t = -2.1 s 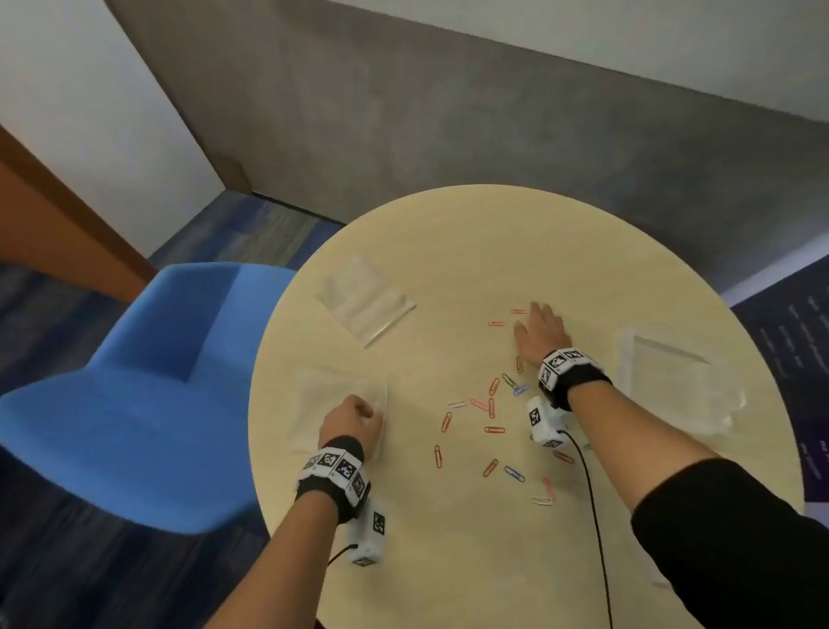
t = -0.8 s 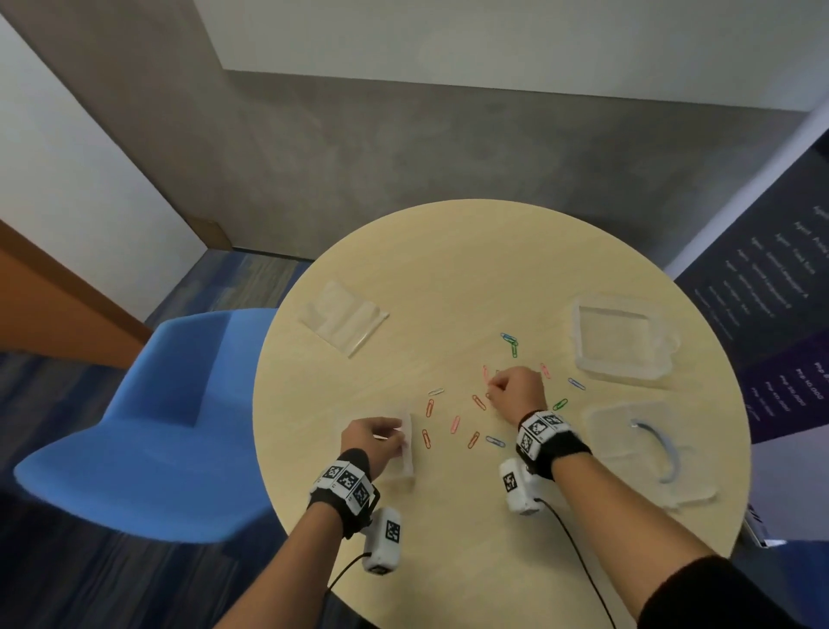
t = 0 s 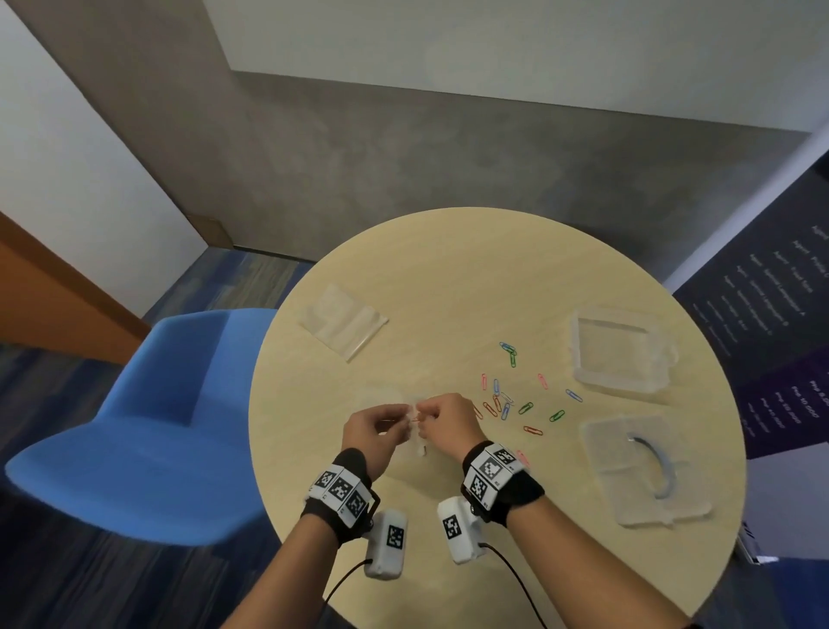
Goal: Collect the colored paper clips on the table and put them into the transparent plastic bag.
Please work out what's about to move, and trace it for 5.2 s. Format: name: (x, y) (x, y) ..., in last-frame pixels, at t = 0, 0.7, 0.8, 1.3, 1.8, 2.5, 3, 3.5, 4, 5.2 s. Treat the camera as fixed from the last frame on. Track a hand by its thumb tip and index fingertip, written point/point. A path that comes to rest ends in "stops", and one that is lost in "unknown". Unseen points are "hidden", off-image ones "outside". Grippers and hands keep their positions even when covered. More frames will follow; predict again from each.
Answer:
clear plastic zip bag: (392, 409) (372, 411) (374, 410) (392, 405) (407, 405) (410, 415) (396, 393) (394, 397) (408, 412) (416, 412)
colored paper clips: (516, 399) (462, 425) (467, 425) (482, 426) (534, 415) (534, 415) (534, 415) (480, 429) (482, 438) (467, 449)
left hand: (404, 423)/(409, 413) (373, 421)/(377, 410) (377, 421)/(381, 409) (405, 431)/(411, 418) (417, 423)/(422, 409) (419, 418)/(424, 406) (402, 410)/(410, 398) (400, 417)/(407, 406) (412, 434)/(421, 425) (428, 433)/(434, 422)
right hand: (423, 417)/(418, 407) (501, 386)/(483, 359) (499, 400)/(479, 372) (495, 429)/(485, 422) (443, 409)/(439, 398) (428, 418)/(429, 403) (538, 387)/(531, 371) (534, 439)/(520, 397) (537, 482)/(506, 449) (439, 430)/(440, 415)

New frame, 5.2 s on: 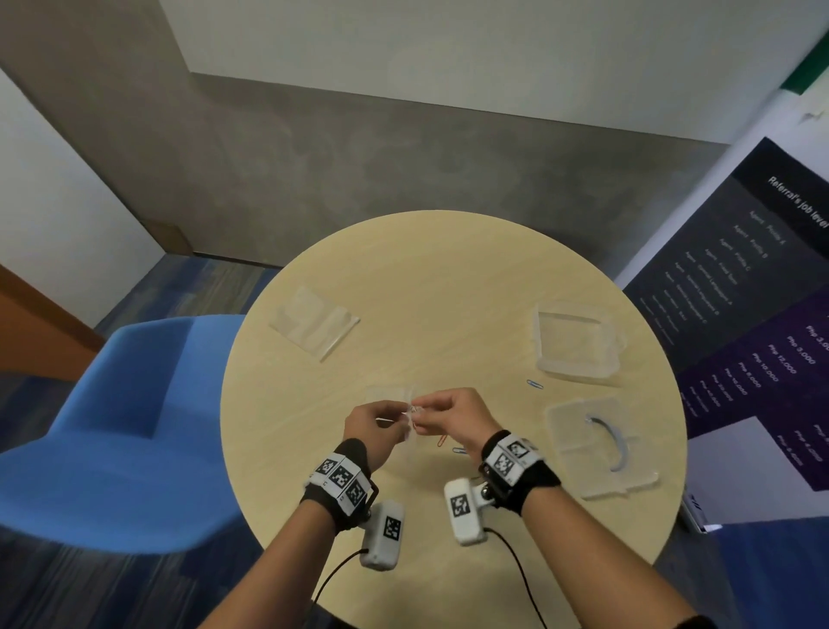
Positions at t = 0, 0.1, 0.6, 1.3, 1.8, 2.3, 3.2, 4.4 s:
clear plastic zip bag: (391, 403) (391, 403) (396, 403) (364, 400) (366, 405) (379, 419) (389, 414) (359, 394)
colored paper clips: (440, 434) (437, 434) (439, 429) (440, 423) (430, 425) (450, 446) (450, 448) (426, 432)
left hand: (403, 423)/(408, 413) (403, 424)/(410, 414) (413, 421)/(422, 413) (367, 419)/(375, 406) (368, 429)/(376, 416) (382, 439)/(392, 429) (391, 424)/(400, 415) (354, 400)/(362, 390)
right hand: (413, 418)/(414, 405) (412, 426)/(414, 414) (421, 426)/(416, 418) (491, 416)/(482, 375) (469, 434)/(448, 397) (492, 478)/(467, 454) (472, 436)/(475, 435) (438, 370)/(428, 365)

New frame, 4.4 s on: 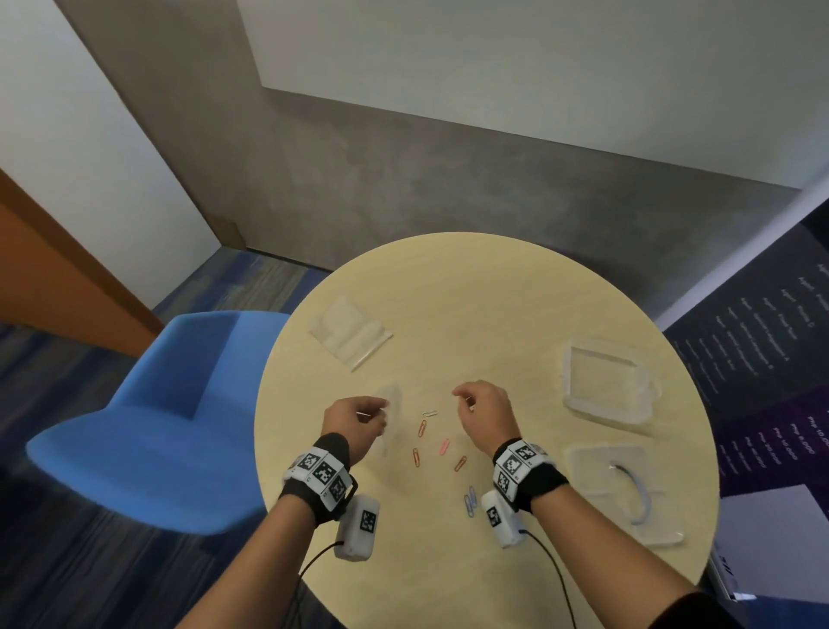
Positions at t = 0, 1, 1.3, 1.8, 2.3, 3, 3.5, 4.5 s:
clear plastic zip bag: (385, 411) (367, 436) (372, 435) (372, 443) (369, 448) (408, 438) (404, 435) (397, 450)
colored paper clips: (446, 457) (460, 484) (484, 506) (505, 537) (479, 619) (479, 619) (479, 619) hidden
left hand: (380, 417)/(389, 408) (362, 448)/(371, 436) (368, 447)/(377, 437) (364, 460)/(376, 448) (364, 462)/(374, 450) (414, 450)/(421, 442) (406, 446)/(413, 437) (396, 465)/(407, 457)
right hand: (463, 398)/(454, 391) (459, 480)/(447, 450) (452, 498)/(434, 463) (440, 501)/(432, 494) (441, 483)/(435, 482) (422, 456)/(421, 449) (452, 435)/(444, 429) (454, 545)/(440, 508)

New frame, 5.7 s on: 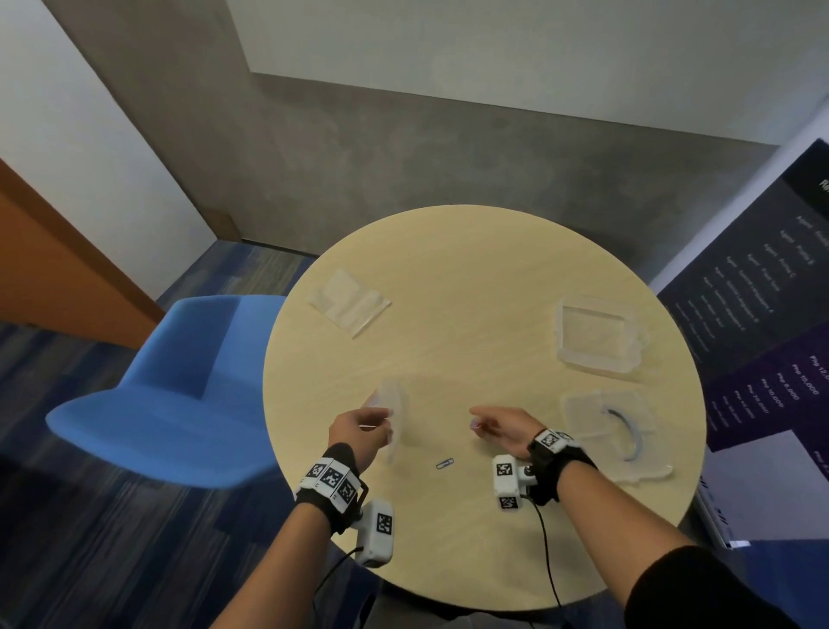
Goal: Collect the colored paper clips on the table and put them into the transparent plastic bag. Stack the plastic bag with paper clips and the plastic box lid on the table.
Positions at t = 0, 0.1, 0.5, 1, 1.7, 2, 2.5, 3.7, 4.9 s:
clear plastic zip bag: (386, 410) (387, 410) (396, 410) (410, 399) (444, 400) (456, 401) (451, 400) (403, 386) (400, 401)
empty clear plastic zip bag: (350, 302) (350, 302) (350, 302) (350, 302) (350, 302) (350, 302) (350, 302) (350, 302) (353, 319)
colored paper clips: (475, 425) (475, 428) (445, 462) (459, 400) hidden hidden hidden hidden hidden
left hand: (387, 427)/(393, 417) (390, 426)/(396, 417) (395, 425)/(401, 416) (422, 417)/(427, 410) (452, 416)/(461, 404) (439, 405)/(458, 395) (426, 390)/(424, 384) (370, 354)/(371, 360) (374, 351)/(371, 344)
right hand: (474, 418)/(471, 416) (478, 426)/(465, 419) (440, 468)/(443, 461) (454, 395)/(449, 400) (469, 418)/(458, 414) (485, 395)/(472, 380) (474, 384)/(477, 391) (434, 375)/(433, 380) (606, 381)/(607, 357)

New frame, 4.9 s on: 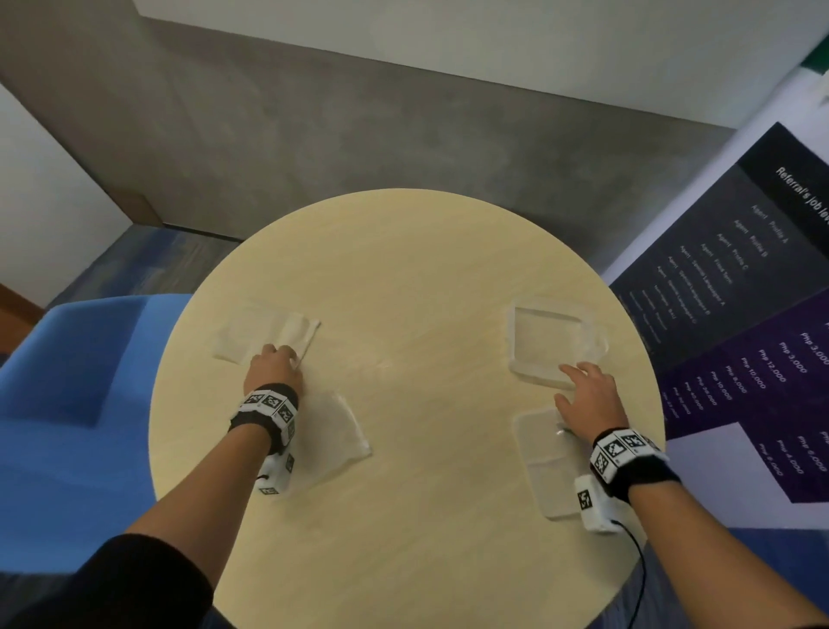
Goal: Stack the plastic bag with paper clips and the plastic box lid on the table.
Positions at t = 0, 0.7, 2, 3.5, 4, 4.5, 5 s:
empty clear plastic zip bag: (266, 333) (329, 317) (458, 451) hidden hidden hidden hidden
clear plastic box: (554, 344) (515, 355) (461, 459) (451, 461) (460, 465) (457, 465) (451, 465)
clear box lid with handle: (560, 463) (560, 463) (560, 463) (447, 443) (460, 446) (457, 447) (453, 445)
left hand: (295, 370)/(293, 361) (302, 308)/(308, 301) (434, 436)/(439, 430) (400, 432)/(388, 421) (415, 457)/(400, 412) (413, 460)/(400, 427) (406, 447)/(400, 421)
right hand: (562, 396)/(563, 367) (524, 401)/(518, 378) (487, 437)/(493, 413) (493, 437)/(492, 407) (505, 441)/(506, 423) (500, 443)/(502, 421) (493, 457)/(501, 431)

